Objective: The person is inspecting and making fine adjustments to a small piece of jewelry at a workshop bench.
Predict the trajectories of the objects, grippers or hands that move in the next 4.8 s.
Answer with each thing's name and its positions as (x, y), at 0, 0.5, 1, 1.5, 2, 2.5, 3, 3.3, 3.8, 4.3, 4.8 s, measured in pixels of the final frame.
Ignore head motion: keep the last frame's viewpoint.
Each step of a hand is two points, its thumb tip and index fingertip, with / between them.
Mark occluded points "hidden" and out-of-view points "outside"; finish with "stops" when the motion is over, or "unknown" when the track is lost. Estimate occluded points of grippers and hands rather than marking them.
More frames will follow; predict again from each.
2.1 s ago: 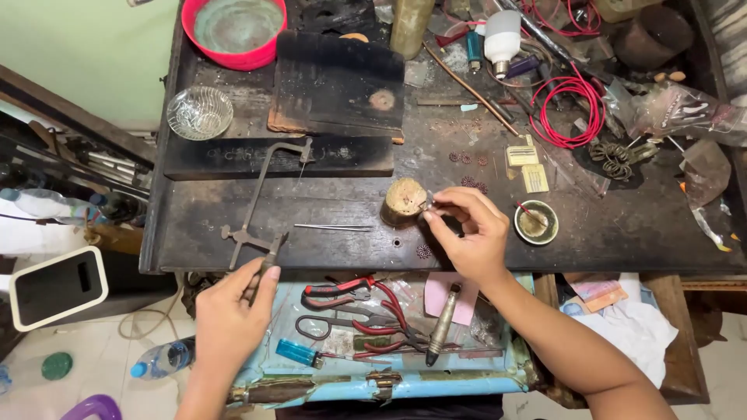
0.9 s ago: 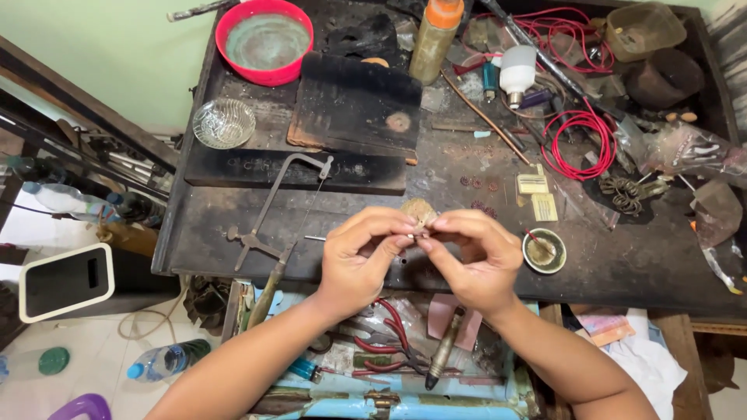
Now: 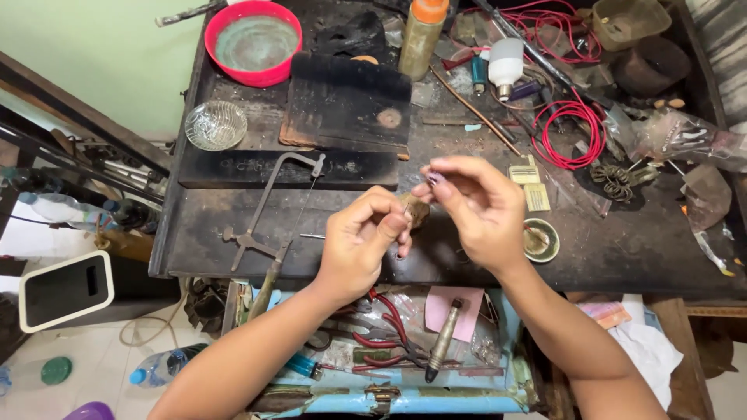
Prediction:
small copper filigree jewelry piece: (433, 180) (423, 194) (423, 200) (421, 203) (421, 202) (419, 203) stops
left hand: (401, 213)/(409, 222) (405, 198)/(415, 214) (404, 212)/(415, 226) (401, 213)/(411, 225) (401, 211)/(412, 224) stops
right hand: (433, 186)/(430, 168) (429, 203)/(433, 177) (427, 208)/(435, 188) (426, 213)/(438, 189) (421, 213)/(433, 192) (420, 215)/(432, 194) stops

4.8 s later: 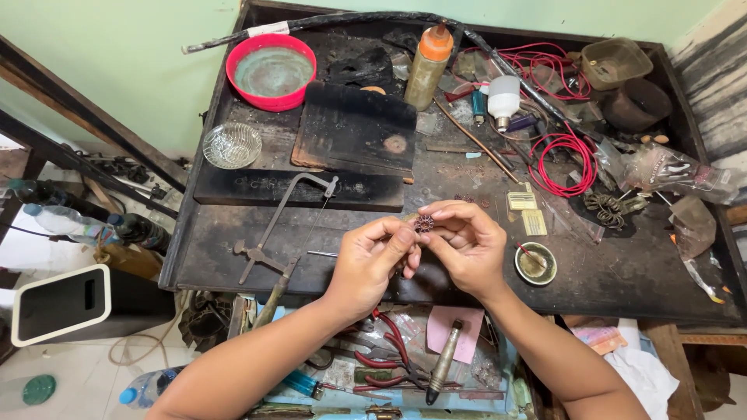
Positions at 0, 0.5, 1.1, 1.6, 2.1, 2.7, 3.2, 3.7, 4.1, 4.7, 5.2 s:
small copper filigree jewelry piece: (423, 224) (421, 225) (420, 225) (417, 226) (416, 226) (416, 224) (416, 224) (416, 225) (425, 231) (425, 247) (423, 254)
left hand: (411, 225)/(419, 244) (411, 225)/(416, 246) (411, 221)/(416, 241) (404, 222)/(413, 236) (405, 222)/(414, 235) (402, 218)/(412, 234) (400, 217)/(408, 233) (399, 218)/(407, 233) (410, 232)/(416, 239) (413, 252)/(414, 248) (412, 255)/(413, 254)
right hand: (423, 234)/(438, 219) (422, 236)/(433, 220) (419, 237)/(429, 220) (419, 234)/(427, 221) (417, 233)/(426, 221) (416, 233)/(425, 224) (416, 233)/(424, 226) (415, 233)/(421, 229) (425, 237)/(429, 237) (432, 257)/(436, 249) (431, 262)/(433, 258)

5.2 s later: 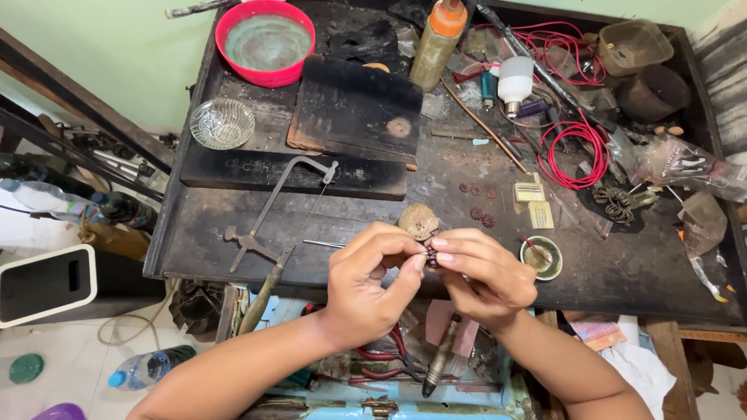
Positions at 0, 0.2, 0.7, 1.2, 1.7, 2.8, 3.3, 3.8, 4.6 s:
small copper filigree jewelry piece: (431, 254) (428, 251) (426, 238) (432, 233) (429, 235) (428, 242) (429, 244) (438, 247) (433, 248)
left hand: (420, 256)/(421, 255) (417, 253)/(418, 251) (413, 237)/(414, 228) (426, 252)/(422, 237) (416, 243)/(416, 236) (413, 245)/(415, 241) (418, 246)/(419, 243) (430, 269)/(426, 260) (435, 270)/(430, 263)
right hand: (438, 262)/(441, 258) (436, 256)/(440, 254) (431, 243)/(434, 231) (438, 240)/(439, 225) (427, 244)/(431, 232) (424, 247)/(429, 244) (426, 249)/(432, 245) (443, 256)/(446, 243) (438, 259)/(442, 248)

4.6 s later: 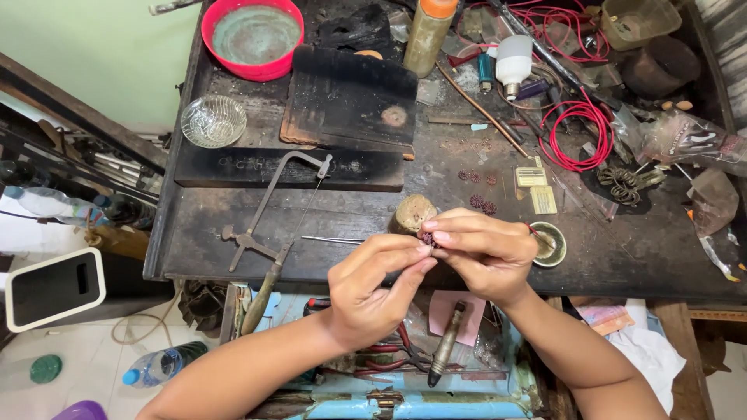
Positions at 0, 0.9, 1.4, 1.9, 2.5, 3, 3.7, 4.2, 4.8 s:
small copper filigree jewelry piece: (428, 239) (426, 223) (425, 224) (425, 222) (427, 220) (428, 220) (427, 225) (425, 230) (426, 231)
left hand: (429, 262)/(424, 256) (412, 235)/(416, 229) (417, 238)/(419, 234) (417, 238)/(419, 232) (408, 225)/(416, 216) (413, 228)/(421, 223) (415, 237)/(415, 224) stops
right hand: (434, 250)/(438, 239) (424, 231)/(432, 224) (427, 235)/(432, 229) (427, 232)/(433, 226) (433, 229)/(435, 212) (434, 226)/(433, 213) (427, 231)/(434, 219) (424, 240)/(433, 232) (425, 240)/(434, 233)

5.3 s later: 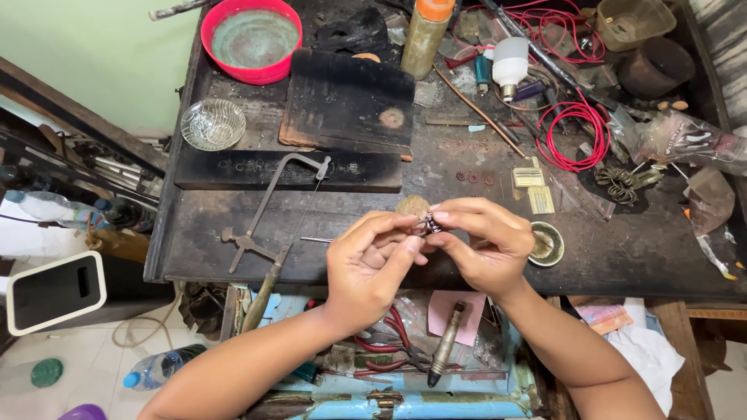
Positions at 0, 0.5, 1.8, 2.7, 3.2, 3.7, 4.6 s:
small copper filigree jewelry piece: (431, 223) (430, 224) (429, 226) (431, 230) (418, 230) (427, 244) (427, 243)
left hand: (414, 240)/(415, 219) (410, 237)/(414, 225) (414, 240)/(415, 215) (413, 234)/(417, 239) (407, 237)/(413, 241) (419, 247)/(422, 252) (421, 245)/(422, 252)
right hand: (431, 231)/(438, 218) (430, 232)/(437, 221) (426, 236)/(434, 215) (436, 233)/(435, 218) (437, 228)/(439, 217) (427, 249)/(432, 233) (428, 248)/(433, 232)

